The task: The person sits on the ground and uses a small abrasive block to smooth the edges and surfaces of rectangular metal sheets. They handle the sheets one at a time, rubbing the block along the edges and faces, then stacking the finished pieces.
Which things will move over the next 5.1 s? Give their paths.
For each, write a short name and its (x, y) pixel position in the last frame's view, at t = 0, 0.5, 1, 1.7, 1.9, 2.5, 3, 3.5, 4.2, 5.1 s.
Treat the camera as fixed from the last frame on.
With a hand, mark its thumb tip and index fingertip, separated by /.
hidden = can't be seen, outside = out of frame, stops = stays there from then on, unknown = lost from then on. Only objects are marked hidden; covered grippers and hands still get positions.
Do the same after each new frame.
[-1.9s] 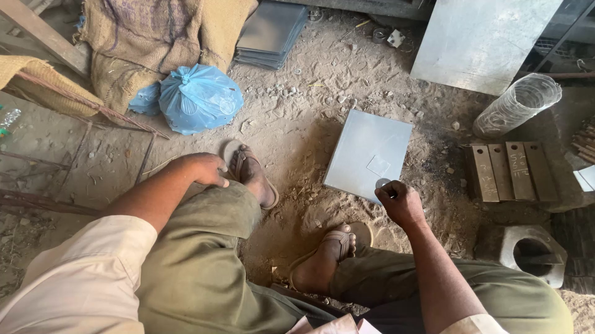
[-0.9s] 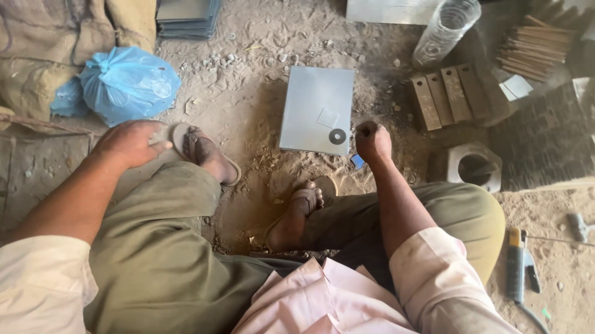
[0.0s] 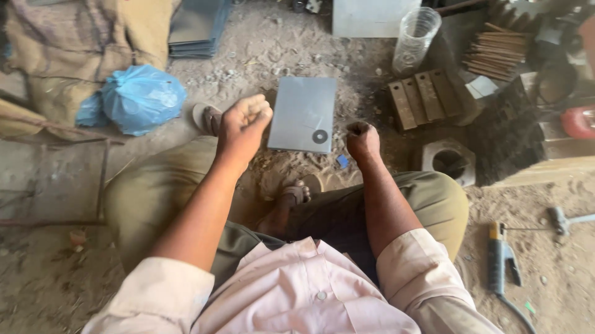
rectangular grey metal sheet: (303, 114) (303, 114) (303, 114) (303, 114) (303, 114) (303, 114) (303, 114) (303, 114) (313, 94) (313, 102)
dark round disc with centre hole: (320, 136) (320, 136) (320, 136) (320, 136) (320, 136) (321, 116) (299, 112) (281, 113) stops
left hand: (269, 110)/(265, 96) (290, 124)/(283, 119) (281, 149)/(276, 135) (280, 150)/(276, 136) (277, 149)/(275, 135) (280, 131)/(275, 124) (282, 138)/(286, 133) (282, 134)/(286, 133) (284, 135)/(287, 134) (286, 141)/(286, 141)
right hand: (351, 134)/(350, 130) (357, 146)/(358, 142) (337, 136)/(339, 139) (356, 165)/(362, 166) (362, 127)/(368, 130) (335, 125)/(345, 119) (311, 128)/(318, 123) (347, 131)/(347, 131) (351, 134)/(347, 138) (350, 124)/(351, 132)

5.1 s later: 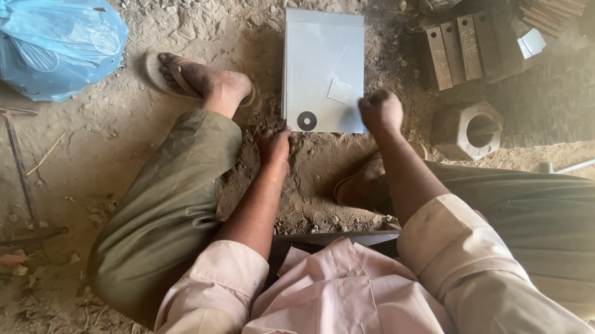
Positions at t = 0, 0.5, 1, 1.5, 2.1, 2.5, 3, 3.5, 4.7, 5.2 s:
small square metal piece: (339, 91) (339, 91) (311, 107) (293, 125) (292, 122) (295, 122) (295, 122) (297, 122) (290, 118) (287, 111)
dark round disc with centre hole: (307, 121) (330, 125) (317, 128) (313, 126) (308, 125) (308, 125) (311, 126) (314, 126) (293, 101) (280, 91)
left hand: (288, 131)/(288, 131) (283, 126)/(289, 128) (287, 135)/(288, 131) (298, 135)/(287, 130) (284, 135)/(285, 130) (287, 135)/(286, 133) (287, 135)/(287, 135) (288, 136)/(287, 135) (293, 123)/(295, 129) (293, 119)/(294, 125)
right hand: (368, 103)/(367, 112) (328, 130)/(324, 120) (314, 135)/(310, 109) (326, 107)/(318, 104) (299, 137)/(306, 111) (305, 135)/(305, 113) (305, 134)/(305, 114) (306, 137)/(306, 114) (300, 107)/(295, 95) (283, 102)/(276, 99)

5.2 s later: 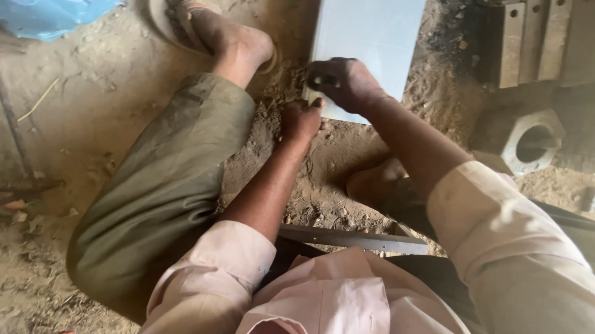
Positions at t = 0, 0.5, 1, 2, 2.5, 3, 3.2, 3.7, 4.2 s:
rectangular grey metal sheet: (365, 51) (366, 51) (365, 52) (368, 53) (368, 58) (363, 64) (376, 70) stops
small square metal piece: (317, 99) (318, 98) (317, 101) (323, 107) (325, 111) (318, 117) (334, 122) stops
dark round disc with centre hole: (316, 80) (309, 81) (315, 82) (346, 110) (345, 121) hidden hidden hidden outside
left hand: (320, 102)/(320, 109) (321, 101)/(322, 108) (321, 101)/(322, 111) (322, 100)/(324, 104) (325, 100)/(326, 107) (315, 99)/(306, 121) (341, 124)/(319, 135) (481, 199)/(457, 188) (458, 175)/(419, 162)
right hand: (312, 81)/(305, 75) (304, 78)/(298, 70) (314, 85)/(305, 77) (342, 109)/(343, 99) (338, 123)/(344, 111) outside outside outside outside

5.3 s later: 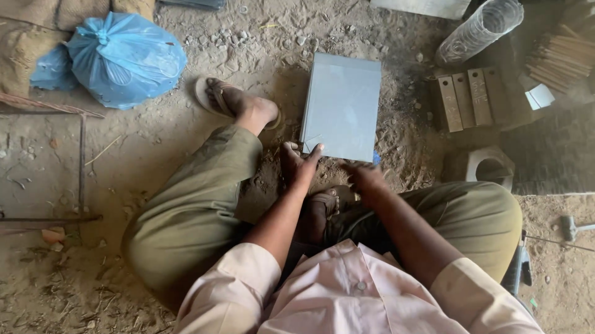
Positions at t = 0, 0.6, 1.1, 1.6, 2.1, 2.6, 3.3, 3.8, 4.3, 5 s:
rectangular grey metal sheet: (342, 111) (343, 101) (364, 96) (355, 123) (354, 119) (357, 117) (357, 117) (357, 117) (357, 118) (355, 111)
small square metal piece: (311, 146) (321, 142) (293, 132) (313, 140) (316, 141) (317, 135) (319, 135) (319, 136) (318, 135) (309, 129)
dark round disc with centre hole: hidden hidden hidden hidden (340, 140) hidden hidden hidden (350, 132) (319, 119)
left hand: (322, 147)/(296, 146) (320, 152)/(317, 149) (290, 142)/(292, 142) (307, 147)/(309, 147) (312, 145)/(308, 144) (310, 150)/(307, 148) (309, 149)/(307, 148) (308, 152)/(306, 150) (318, 136)/(310, 157) (316, 134)/(317, 139)
right hand: (340, 167)/(347, 175) (342, 142)/(338, 152) (380, 127)/(388, 130) (396, 130)/(400, 127) (326, 144)/(329, 134) (322, 153)/(326, 132) (325, 153)/(326, 132) (323, 153)/(326, 131) (347, 135)/(347, 120) (318, 123)/(314, 110)

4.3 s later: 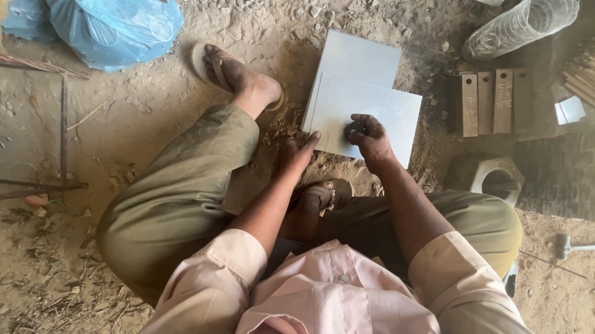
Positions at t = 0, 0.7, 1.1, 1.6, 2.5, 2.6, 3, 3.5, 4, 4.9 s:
rectangular grey metal sheet: (364, 120) (363, 110) (363, 105) (361, 107) (362, 114) (362, 113) (362, 116) (361, 122) (381, 123) (350, 112)
small square metal piece: (319, 139) (314, 133) (314, 129) (313, 132) (319, 138) (318, 137) (317, 139) (310, 141) (302, 139) (319, 146)
dark round disc with centre hole: (353, 134) (322, 116) (310, 111) (307, 110) (339, 130) (335, 140) (333, 143) (359, 180) hidden hidden
left hand: (318, 135)/(306, 155) (316, 131)/(316, 136) (316, 127)/(311, 133) (313, 128)/(310, 132) (319, 134)/(316, 139) (317, 132)/(315, 140) (317, 134)/(315, 142) (316, 144)/(309, 135) (297, 143)/(303, 145) (309, 161)/(300, 140)
right hand: (351, 137)/(352, 120) (321, 121)/(317, 105) (309, 115)/(302, 104) (306, 114)/(298, 106) (336, 130)/(342, 125) (333, 140)/(340, 139) (330, 141)/(333, 140) (361, 168)/(362, 168) (377, 156)/(377, 159) (319, 157)/(328, 131)

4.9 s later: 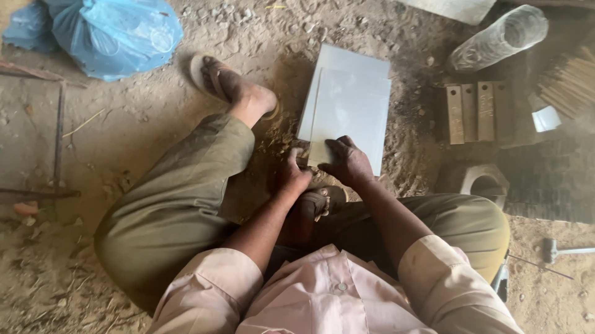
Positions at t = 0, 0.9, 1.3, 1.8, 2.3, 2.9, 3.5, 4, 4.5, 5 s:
rectangular grey metal sheet: (350, 122) (353, 119) (353, 119) (350, 112) (348, 108) (352, 110) (347, 114) stops
dark round disc with centre hole: hidden hidden (358, 148) (331, 135) (309, 131) (326, 132) (332, 139) (332, 158) (335, 153) (336, 148)
left hand: (310, 169)/(302, 149) (303, 168)/(307, 155) (311, 157)/(303, 149) (321, 150)/(320, 151) (323, 148)/(319, 151) (322, 149)/(318, 152) (322, 150)/(321, 154) stops
right hand: (320, 165)/(329, 141) (326, 169)/(324, 146) (352, 148)/(349, 131) (333, 140)/(329, 128) (308, 131)/(301, 125) (323, 134)/(313, 128) (331, 138)/(325, 128) (332, 155)/(332, 144) (335, 153)/(337, 140) (337, 149)/(336, 135)

